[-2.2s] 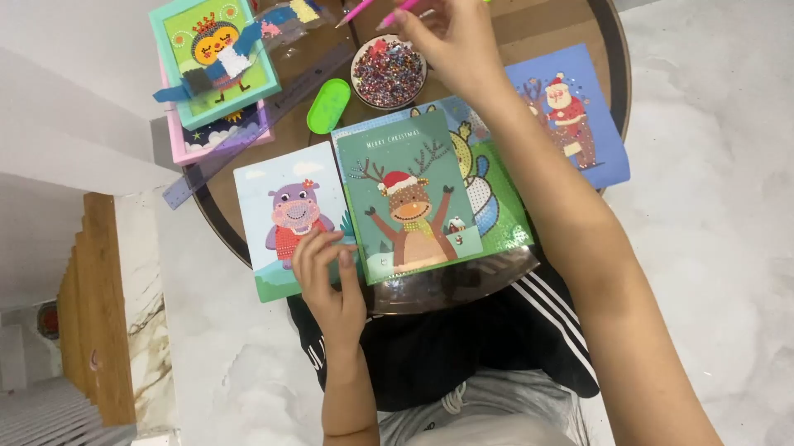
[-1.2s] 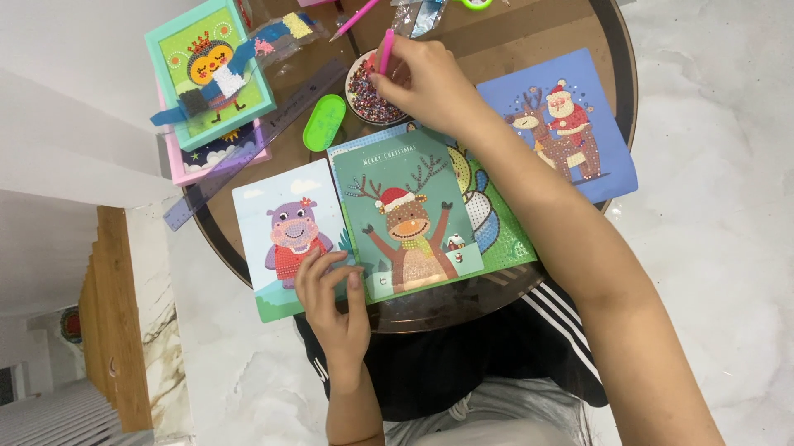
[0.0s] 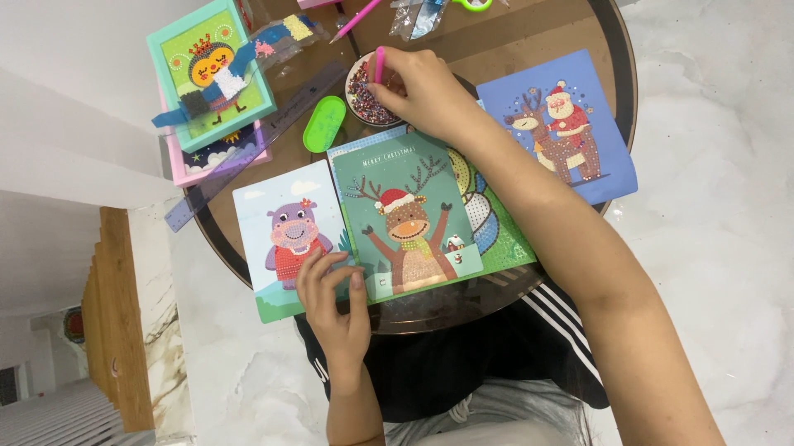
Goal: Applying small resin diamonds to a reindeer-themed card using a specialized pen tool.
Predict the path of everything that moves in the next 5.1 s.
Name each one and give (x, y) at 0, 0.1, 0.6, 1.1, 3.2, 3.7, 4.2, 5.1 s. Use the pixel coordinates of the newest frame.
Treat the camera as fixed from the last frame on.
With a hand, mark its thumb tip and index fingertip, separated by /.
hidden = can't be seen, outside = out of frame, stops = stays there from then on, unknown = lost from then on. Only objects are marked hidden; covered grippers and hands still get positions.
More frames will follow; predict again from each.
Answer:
pink diamond applicator pen: (378, 67) (380, 62) (387, 52) (385, 56) hidden hidden hidden (397, 49)
left hand: (353, 276)/(358, 272) (353, 275)/(358, 271) (354, 275)/(359, 271) (355, 275)/(360, 271) (329, 302)/(354, 276) (352, 302)/(369, 289) (392, 392)/(385, 383) outside
right hand: (373, 87)/(378, 89) (373, 84)/(375, 84) (376, 75)/(382, 69) (373, 59)/(375, 69) unknown

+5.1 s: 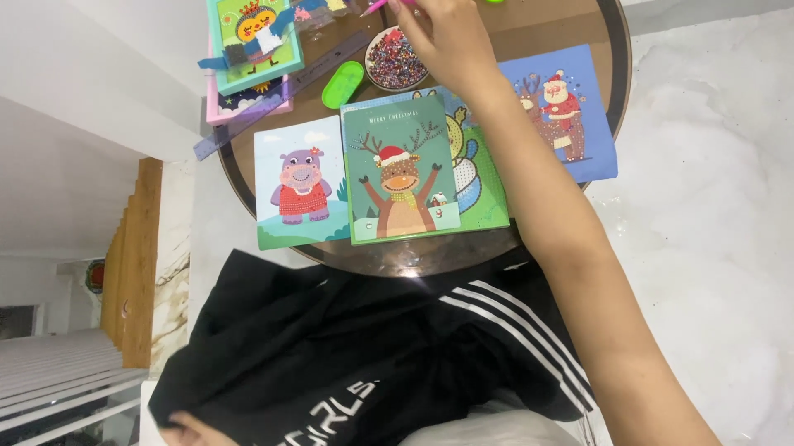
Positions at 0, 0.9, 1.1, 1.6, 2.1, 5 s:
pink diamond applicator pen: (408, 4) (394, 13) (402, 8) (385, 4) hidden (399, 10)
left hand: (172, 416)/(163, 411) (216, 284)/(189, 260) (264, 222)/(252, 189) (340, 167)/(336, 138) (346, 181)/(346, 158) unknown
right hand: (394, 4)/(389, 3) (392, 12)/(389, 12) (390, 12)/(386, 11) (378, 4)/(374, 6) outside/(424, 13) (395, 16)/(394, 17)

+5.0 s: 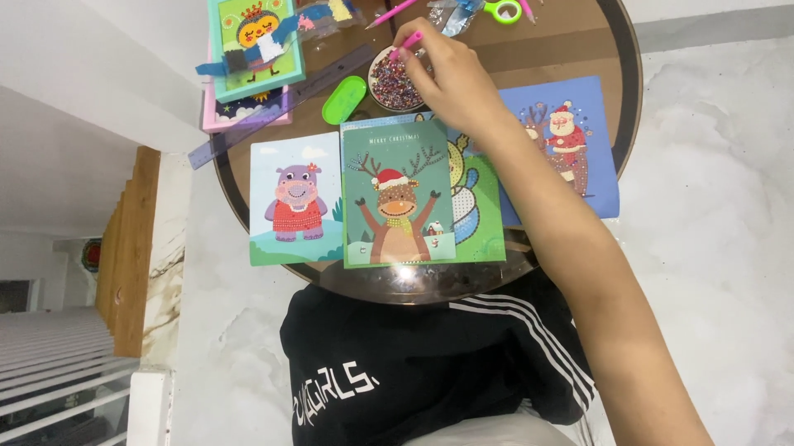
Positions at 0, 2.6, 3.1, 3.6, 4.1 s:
pink diamond applicator pen: (406, 45) (591, 213) (552, 130) (393, 40) (390, 58)
right hand: (402, 51)/(400, 50) (578, 232)/(562, 208) (554, 127)/(536, 133) (384, 42)/(390, 46) (386, 60)/(380, 58)

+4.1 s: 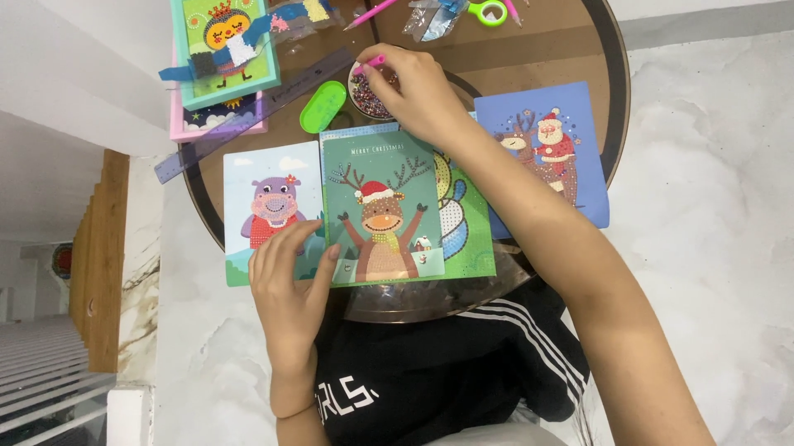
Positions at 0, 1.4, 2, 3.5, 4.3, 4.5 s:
pink diamond applicator pen: (370, 66) (373, 54) (384, 49) stops
left hand: (334, 248)/(318, 228) (334, 249)/(317, 227) (389, 299)/(331, 210) (377, 279)/(344, 214) (379, 287)/(355, 221) (379, 288)/(355, 222)
right hand: (365, 69)/(359, 66) (371, 54)/(367, 57) (377, 41)/(380, 56) (380, 40)/(389, 55) (384, 38)/(392, 52) (385, 39)/(396, 55)

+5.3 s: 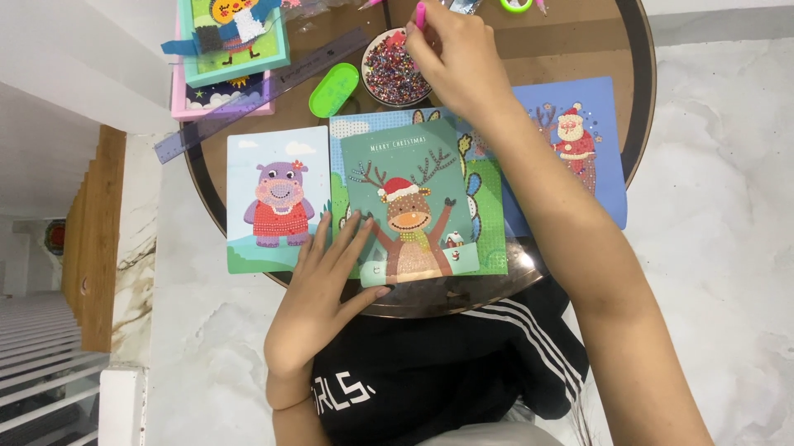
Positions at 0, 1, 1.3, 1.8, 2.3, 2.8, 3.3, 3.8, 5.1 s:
pink diamond applicator pen: (421, 17) (431, 10) (437, 8) (437, 7) (433, 12) (432, 13) (430, 14) (435, 12) (438, 21)
right hand: (411, 27)/(422, 45) (424, 22)/(426, 39) (431, 20)/(431, 35) (430, 18)/(429, 32) (428, 24)/(432, 37) (425, 25)/(430, 38) (424, 24)/(432, 39) (428, 22)/(434, 38) outside/(447, 26)

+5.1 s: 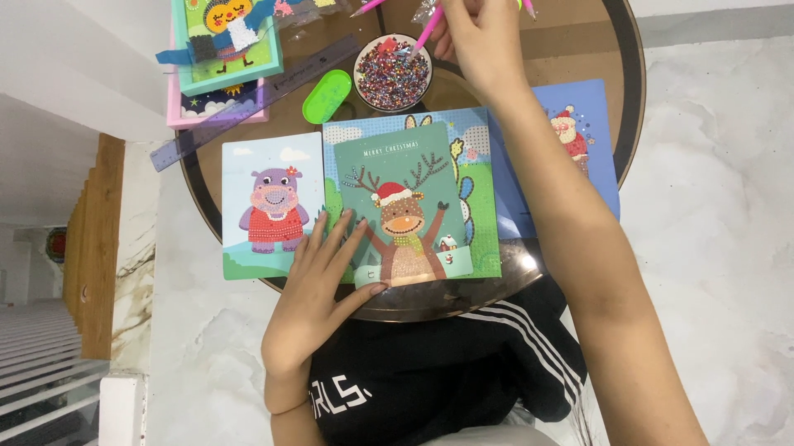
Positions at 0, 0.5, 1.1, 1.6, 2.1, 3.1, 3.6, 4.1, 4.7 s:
pink diamond applicator pen: (429, 27) (405, 37) (300, 166) (295, 183) (291, 190) stops
left hand: (379, 288)/(366, 222) (368, 297)/(363, 259) (252, 237)/(238, 218) (245, 233)/(222, 212) (247, 236)/(227, 213) stops
right hand: outside/(439, 32) outside/(412, 22) (299, 163)/(286, 162) (296, 186)/(277, 183) (294, 197)/(278, 190) (298, 194)/(282, 189) (299, 194)/(283, 189) (298, 197)/(285, 191) (294, 196)/(278, 191)

